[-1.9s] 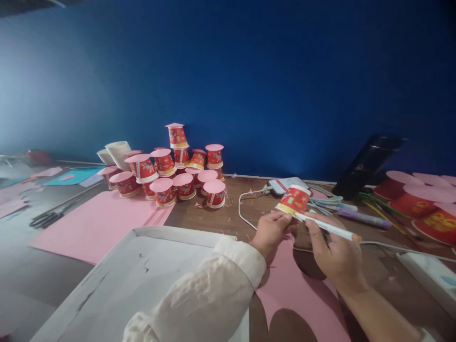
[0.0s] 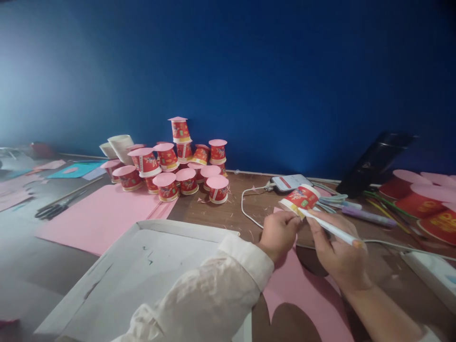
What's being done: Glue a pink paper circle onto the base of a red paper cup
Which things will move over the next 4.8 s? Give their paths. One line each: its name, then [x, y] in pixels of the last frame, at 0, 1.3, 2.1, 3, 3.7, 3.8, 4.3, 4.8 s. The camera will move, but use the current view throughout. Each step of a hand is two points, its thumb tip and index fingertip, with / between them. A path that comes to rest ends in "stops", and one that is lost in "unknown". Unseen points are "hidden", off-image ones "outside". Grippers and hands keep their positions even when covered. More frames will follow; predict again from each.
red paper cup: [301, 199] [295, 194] [297, 195] [299, 196] [297, 195] [291, 192] [294, 192] [305, 196]
white glue pen with orange end: [330, 227] [332, 226] [334, 225] [338, 227] [340, 225] [352, 224] [347, 223] [347, 200]
left hand: [300, 219]/[300, 232] [298, 206]/[298, 209] [302, 207]/[300, 212] [299, 207]/[297, 212] [298, 205]/[297, 211] [294, 202]/[292, 208] [295, 203]/[293, 208] [309, 211]/[308, 220]
right hand: [309, 220]/[305, 212] [312, 219]/[308, 211] [314, 218]/[310, 211] [317, 218]/[313, 213] [319, 217]/[314, 209] [330, 216]/[326, 206] [330, 210]/[327, 204] [335, 186]/[329, 184]

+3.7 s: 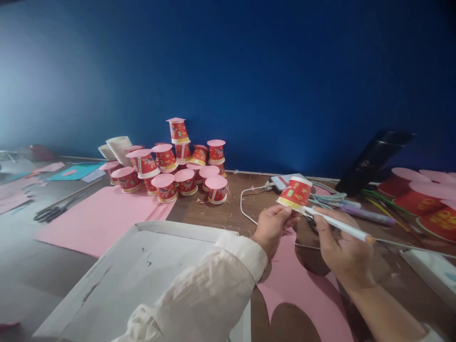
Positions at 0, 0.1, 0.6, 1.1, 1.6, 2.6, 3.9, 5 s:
red paper cup: [296, 194] [290, 192] [293, 191] [304, 195] [308, 196] [282, 202] stops
white glue pen with orange end: [338, 224] [351, 222] [346, 222] [346, 198] [337, 193] [328, 209] [314, 205] [313, 206]
left hand: [296, 204]/[296, 210] [292, 201]/[291, 207] [294, 202]/[292, 207] [308, 211]/[307, 219] [299, 200]/[311, 199] [281, 196]/[283, 193] stops
right hand: [318, 217]/[313, 208] [329, 215]/[325, 205] [329, 209]/[326, 203] [333, 185]/[328, 183] [324, 177]/[314, 180] [310, 206]/[314, 189] [302, 203]/[298, 195] [301, 203]/[296, 196]

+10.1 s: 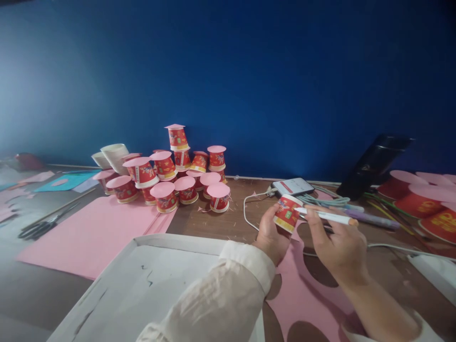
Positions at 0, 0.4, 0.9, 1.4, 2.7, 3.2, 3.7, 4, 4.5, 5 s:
white glue pen with orange end: [326, 216] [325, 219] [323, 217] [324, 218] [331, 216] [330, 216] [328, 216] [327, 216] [324, 216] [341, 216]
right hand: [311, 212]/[306, 209] [309, 213]/[303, 208] [308, 212]/[301, 207] [309, 213]/[303, 208] [314, 211]/[310, 203] [313, 211]/[308, 204] [312, 212]/[306, 207] [313, 212]/[305, 209] [309, 213]/[304, 210] [322, 210]/[315, 203]

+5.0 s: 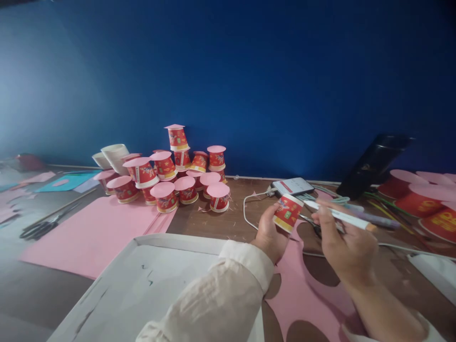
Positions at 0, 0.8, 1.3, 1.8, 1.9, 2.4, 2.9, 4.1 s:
red paper cup: [288, 212] [298, 215] [291, 212] [292, 211] [292, 211] [290, 212] [290, 212] [297, 214]
left hand: [281, 203]/[282, 203] [309, 215]/[305, 210] [305, 211]/[299, 203] [307, 212]/[303, 203] [307, 212]/[302, 204] [306, 211]/[299, 205] [301, 210]/[295, 205] [298, 209]/[303, 202]
right hand: [321, 209]/[314, 203] [318, 201]/[311, 200] [323, 216]/[316, 205] [321, 213]/[312, 206] [320, 212]/[311, 207] [321, 212]/[312, 206] [321, 211]/[312, 205] [317, 201]/[308, 198]

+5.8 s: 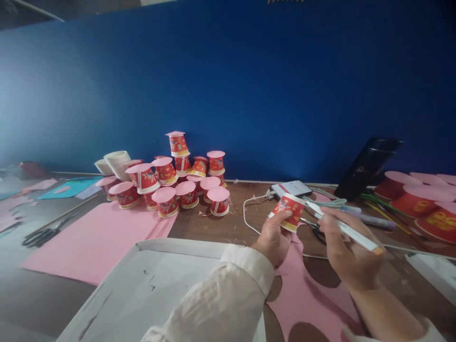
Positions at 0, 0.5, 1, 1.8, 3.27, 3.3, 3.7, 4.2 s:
red paper cup: [288, 212] [288, 213] [288, 213] [288, 213] [298, 216] [299, 216] [297, 215] [292, 215]
white glue pen with orange end: [343, 227] [331, 226] [329, 225] [330, 225] [327, 216] [327, 216] [326, 216] [336, 218]
left hand: [293, 210]/[289, 206] [294, 211]/[291, 206] [295, 211]/[293, 205] [293, 212]/[292, 206] [297, 212]/[300, 208] [297, 212]/[300, 208] [315, 219]/[308, 213] [298, 212]/[293, 212]
right hand: [325, 217]/[321, 209] [314, 218]/[311, 210] [313, 217]/[311, 210] [313, 217]/[311, 211] [308, 209]/[301, 202] [307, 209]/[301, 202] [307, 208]/[309, 203] [320, 216]/[322, 199]

